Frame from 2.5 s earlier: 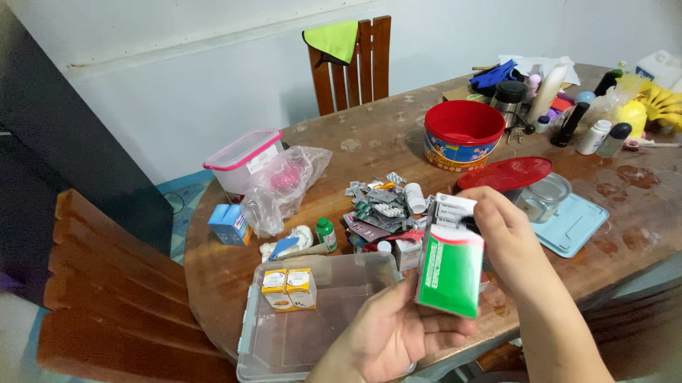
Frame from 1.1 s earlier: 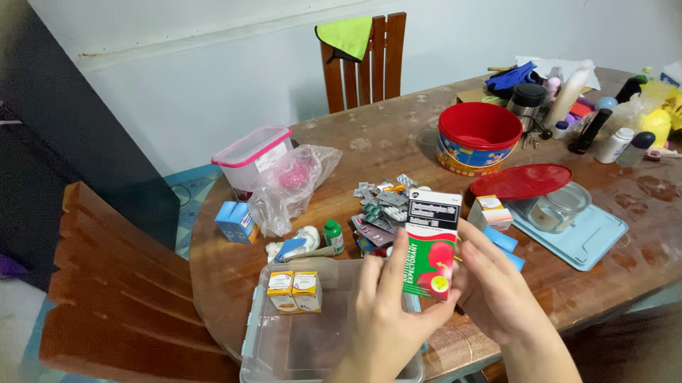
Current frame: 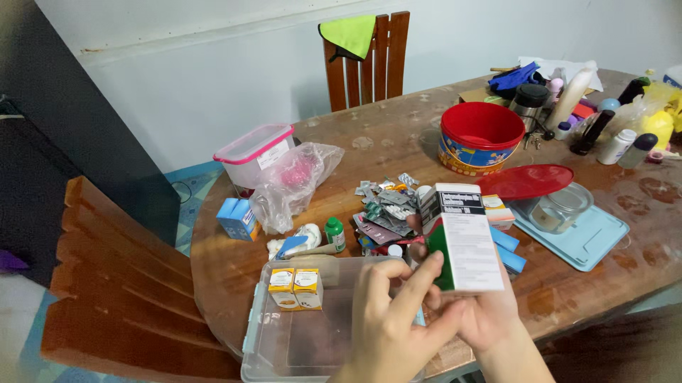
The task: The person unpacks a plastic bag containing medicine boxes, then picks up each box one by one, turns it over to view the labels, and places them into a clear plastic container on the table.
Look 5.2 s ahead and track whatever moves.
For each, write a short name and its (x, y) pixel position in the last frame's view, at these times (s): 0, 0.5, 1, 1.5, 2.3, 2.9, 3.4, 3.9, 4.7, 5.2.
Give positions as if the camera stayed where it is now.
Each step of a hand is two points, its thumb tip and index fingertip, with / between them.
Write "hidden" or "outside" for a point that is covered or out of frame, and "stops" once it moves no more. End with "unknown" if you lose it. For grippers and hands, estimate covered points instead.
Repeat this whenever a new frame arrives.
green and white cough syrup box: (460, 238) (452, 240) (449, 243) (450, 244) (448, 277) (427, 279) (355, 289) (340, 282) (333, 285) (333, 285)
maroon and white medicine box: hidden hidden hidden hidden hidden hidden (478, 289) (478, 289) (473, 291) (488, 309)
left hand: (455, 304)/(433, 256) (440, 299)/(443, 264) (418, 300)/(439, 273) (429, 303)/(430, 283) (436, 306)/(430, 281) (408, 308)/(405, 292) (319, 315)/(308, 305) (284, 322)/(272, 304) (380, 325)/(372, 309) (464, 332)/(456, 318)
right hand: (475, 231)/(433, 219) (461, 243)/(427, 237) (508, 220)/(440, 213) (481, 269)/(453, 220) (462, 325)/(459, 239) (439, 325)/(434, 244) (356, 300)/(352, 260) (340, 294)/(343, 261) (466, 280)/(488, 267) (484, 304)/(508, 286)

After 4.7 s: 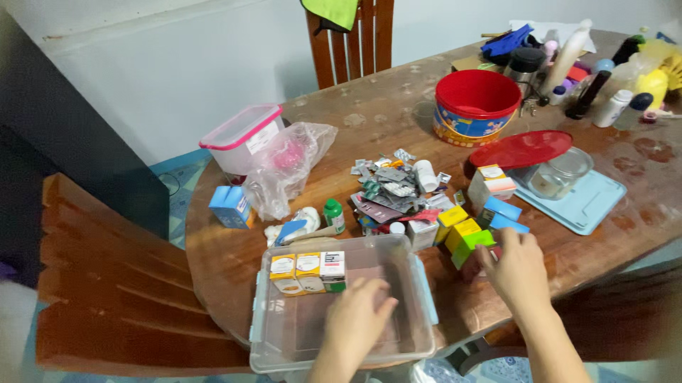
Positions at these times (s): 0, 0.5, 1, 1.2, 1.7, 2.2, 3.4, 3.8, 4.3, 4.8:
maroon and white medicine box: (481, 263) (495, 279) (497, 243) (511, 235) (527, 233) (540, 233) (537, 256) (561, 286) stops
left hand: (392, 303)/(382, 288) (475, 303)/(466, 290) (467, 266)/(450, 249) (514, 281)/(466, 250) (544, 277)/(487, 244) (561, 268)/(503, 234) (505, 280)/(473, 286) (506, 277)/(488, 296) (522, 292)/(492, 292) (517, 295)/(497, 259)
right hand: (473, 253)/(493, 238) (490, 275)/(513, 256) (525, 219)/(507, 206) (537, 207)/(505, 195) (527, 185)/(479, 196) (523, 191)/(478, 206) (587, 287)/(543, 206) (563, 337)/(574, 237) (543, 335)/(561, 230) (573, 287)/(521, 259)

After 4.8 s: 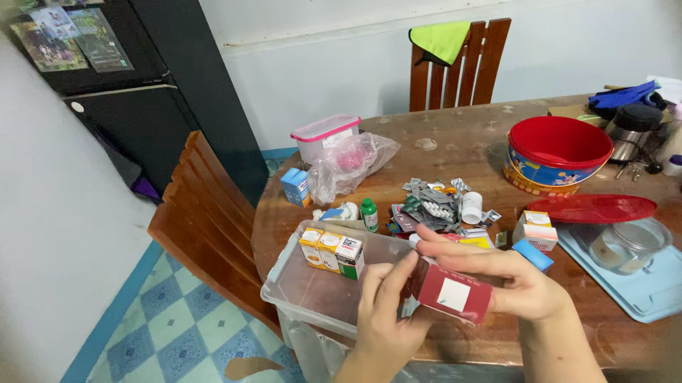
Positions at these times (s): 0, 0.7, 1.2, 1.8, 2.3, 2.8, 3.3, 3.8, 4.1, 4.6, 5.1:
maroon and white medicine box: (450, 292) (428, 287) (386, 263) (342, 249) (316, 250) (310, 253) (305, 255) (305, 257) (308, 256) (327, 241) (331, 246)
left hand: (438, 302)/(412, 255) (421, 291)/(385, 251) (389, 275)/(347, 232) (346, 263)/(306, 221) (325, 251)/(284, 220) (318, 252)/(281, 224) (312, 255)/(277, 227) (311, 257)/(276, 229) (316, 262)/(274, 229) (323, 256)/(302, 220) (341, 257)/(316, 222)
right hand: (479, 306)/(441, 267) (462, 291)/(417, 256) (409, 265)/(375, 234) (356, 248)/(331, 222) (325, 247)/(300, 227) (313, 250)/(290, 227) (308, 251)/(284, 229) (305, 254)/(282, 233) (314, 253)/(290, 231) (350, 230)/(341, 215) (330, 237)/(332, 204)

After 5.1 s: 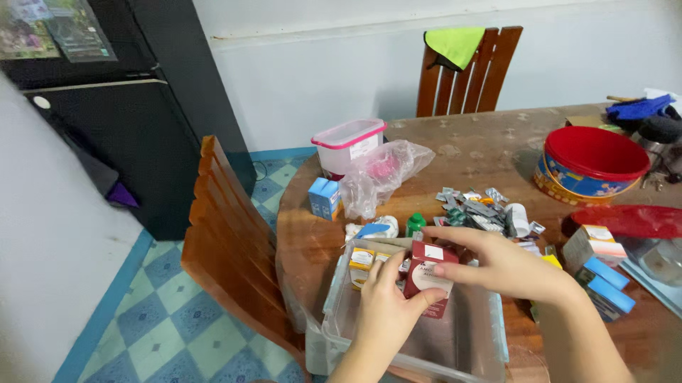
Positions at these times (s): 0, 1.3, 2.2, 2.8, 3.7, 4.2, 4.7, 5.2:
lime green medicine box: (582, 297) (582, 297) (610, 315) outside (627, 307) (488, 265) (409, 237) (334, 208)
left hand: (444, 292)/(405, 249) (441, 326)/(432, 294) (511, 347)/(500, 307) (567, 368)/(546, 295) (544, 361)/(527, 289) (475, 326)/(457, 263) (425, 292)/(408, 240) (350, 240)/(341, 213)
right hand: (438, 271)/(422, 228) (458, 291)/(467, 272) (552, 329)/(609, 327) (529, 329)/(646, 379) (519, 325)/(619, 373) (457, 299)/(536, 328) (405, 278)/(470, 291) (394, 269)/(429, 246)

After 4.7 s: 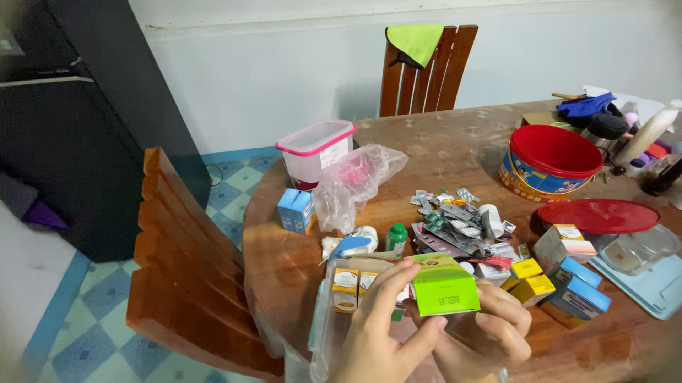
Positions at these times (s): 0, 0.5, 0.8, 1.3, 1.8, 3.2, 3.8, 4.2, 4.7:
lime green medicine box: (443, 284) (345, 246) (282, 232) (292, 238) (297, 235) stops
yellow and white drops box: (533, 289) (533, 289) (533, 289) (533, 289) (531, 293) (598, 368) outside (564, 347) (594, 320)
left hand: (437, 323)/(413, 266) (346, 267)/(331, 236) (284, 231)/(272, 220) (297, 238)/(282, 237) (290, 253)/(269, 230) outside/(563, 339) outside outside outside/(584, 350)
right hand: (409, 304)/(486, 319) (393, 292)/(435, 270) (442, 275)/(474, 243) (551, 284)/(579, 267) (525, 311)/(540, 287) (634, 382)/outside (641, 337)/(582, 298) (648, 356)/(577, 308) (635, 319)/(573, 292)

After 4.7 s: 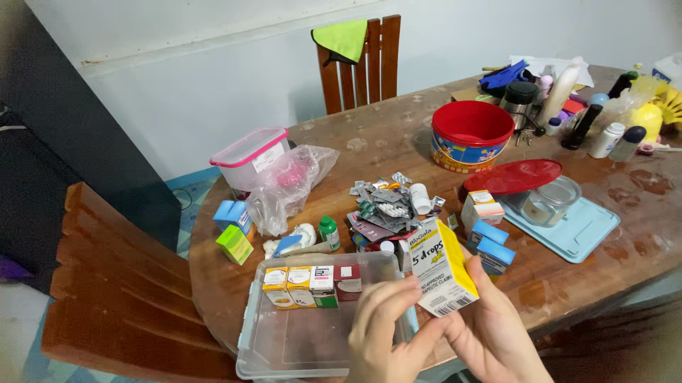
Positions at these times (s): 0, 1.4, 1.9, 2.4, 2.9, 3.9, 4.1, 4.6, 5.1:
yellow and white drops box: (438, 267) (426, 274) (418, 275) (362, 269) (227, 251) (227, 268) stops
yellow and blue Nutrilin box: (436, 240) (436, 240) (436, 240) (436, 240) (436, 240) (436, 240) (436, 240) (451, 253) (444, 279)
left hand: (442, 319)/(413, 293) (431, 300)/(404, 279) (426, 303)/(396, 286) (366, 308)/(344, 279) (236, 269)/(212, 254) (298, 258)/(294, 232) (398, 325)/(405, 296) (413, 295)/(406, 270) (409, 271)/(462, 284)
right hand: (481, 260)/(442, 247) (460, 249)/(422, 245) (453, 252)/(417, 246) (376, 280)/(380, 216) (274, 239)/(273, 196) (444, 234)/(435, 210) (458, 256)/(446, 226) (461, 262)/(470, 231) (465, 240)/(462, 219)

